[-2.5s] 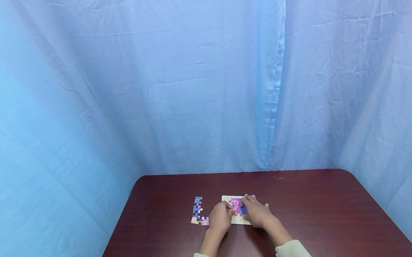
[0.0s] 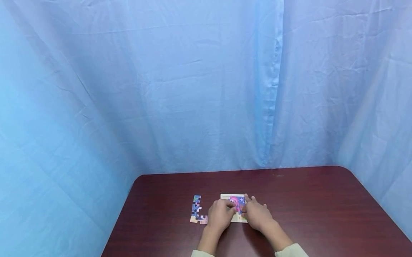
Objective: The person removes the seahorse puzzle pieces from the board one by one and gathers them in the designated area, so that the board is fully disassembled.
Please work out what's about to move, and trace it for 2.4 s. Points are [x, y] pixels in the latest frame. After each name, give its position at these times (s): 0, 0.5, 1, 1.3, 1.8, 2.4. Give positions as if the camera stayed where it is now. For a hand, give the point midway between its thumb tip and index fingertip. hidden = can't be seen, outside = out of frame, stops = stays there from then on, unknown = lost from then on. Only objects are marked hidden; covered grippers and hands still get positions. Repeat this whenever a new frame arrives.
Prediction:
pink seahorse body puzzle piece: [236, 208] [231, 202] [222, 200] [218, 200] [208, 202] [205, 209]
left hand: [238, 206] [233, 200] [224, 200] [219, 200] [210, 202] [207, 208]

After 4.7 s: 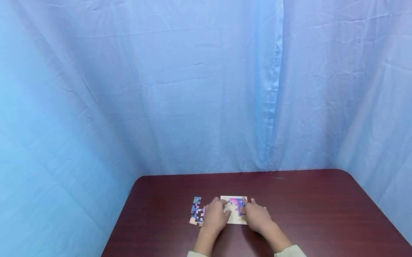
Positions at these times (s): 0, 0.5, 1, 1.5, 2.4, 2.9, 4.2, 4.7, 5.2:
pink seahorse head puzzle piece: [234, 202] [234, 202] [234, 202] [234, 202] [234, 202] [234, 201] [218, 196] [207, 198] [206, 200]
left hand: [231, 205] [235, 206] [235, 207] [235, 207] [235, 206] [235, 203] [218, 194] [208, 196] [205, 198]

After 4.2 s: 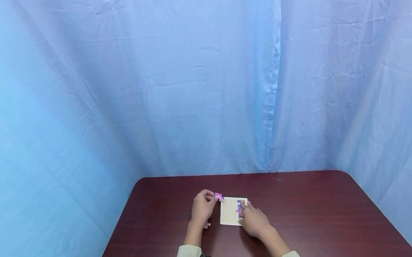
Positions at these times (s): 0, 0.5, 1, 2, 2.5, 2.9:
pink seahorse head puzzle piece: [218, 197] [207, 199] [206, 201] stops
left hand: [218, 196] [208, 198] [205, 200] [219, 205] [240, 216] unknown

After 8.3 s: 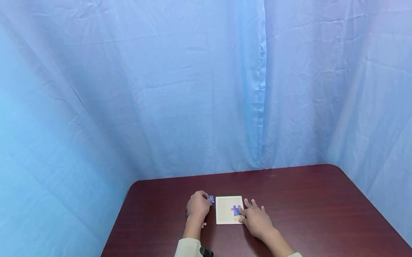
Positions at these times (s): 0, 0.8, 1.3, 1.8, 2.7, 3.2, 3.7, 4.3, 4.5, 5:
left hand: [212, 197] [212, 198] [220, 199] [235, 206] stops

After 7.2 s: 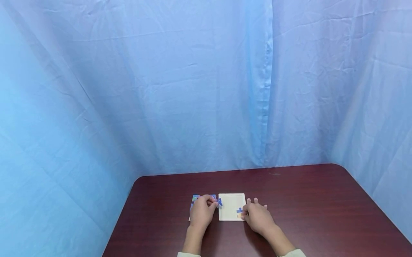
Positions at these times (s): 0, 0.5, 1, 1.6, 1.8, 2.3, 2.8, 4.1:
blue edge puzzle piece with pink tab: [219, 203] [212, 206] stops
left hand: [219, 202] [213, 205] [212, 205] [213, 205] [216, 206] [231, 211] [241, 211] [238, 210]

